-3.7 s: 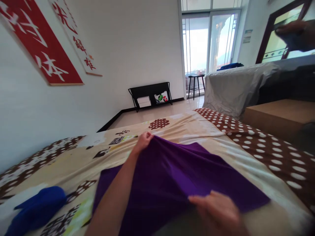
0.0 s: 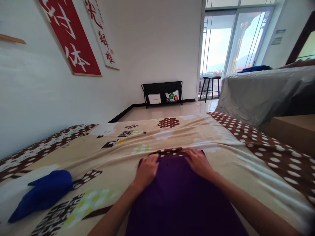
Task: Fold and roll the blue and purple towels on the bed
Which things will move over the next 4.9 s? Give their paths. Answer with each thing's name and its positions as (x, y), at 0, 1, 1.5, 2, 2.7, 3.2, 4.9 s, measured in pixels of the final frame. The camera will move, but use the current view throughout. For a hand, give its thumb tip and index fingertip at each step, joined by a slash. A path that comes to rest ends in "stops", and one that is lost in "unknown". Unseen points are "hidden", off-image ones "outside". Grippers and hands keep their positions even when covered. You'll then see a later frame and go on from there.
purple towel: (177, 193) (183, 211) (181, 212) stops

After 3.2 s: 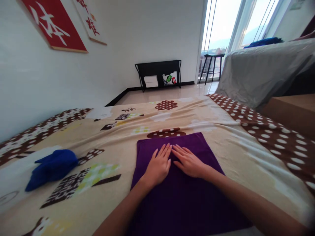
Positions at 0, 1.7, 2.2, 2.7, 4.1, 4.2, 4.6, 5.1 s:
purple towel: (178, 180) (178, 180) (178, 177) (178, 174) (176, 177) (176, 176) (176, 170) (175, 168)
right hand: (177, 161)/(173, 149) (249, 215)/(240, 205) unknown

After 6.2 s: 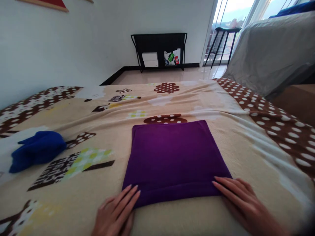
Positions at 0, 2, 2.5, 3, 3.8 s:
purple towel: (174, 161) (175, 174) (175, 174) (175, 173) (173, 168)
left hand: (131, 209)/(142, 194) (130, 217)/(139, 204) (159, 209)/(163, 190) (125, 219)/(140, 205) (142, 200)/(147, 184)
right hand: (224, 197)/(213, 184) (227, 215)/(210, 198) (199, 210)/(190, 189) (237, 206)/(226, 194) (219, 193)/(212, 175)

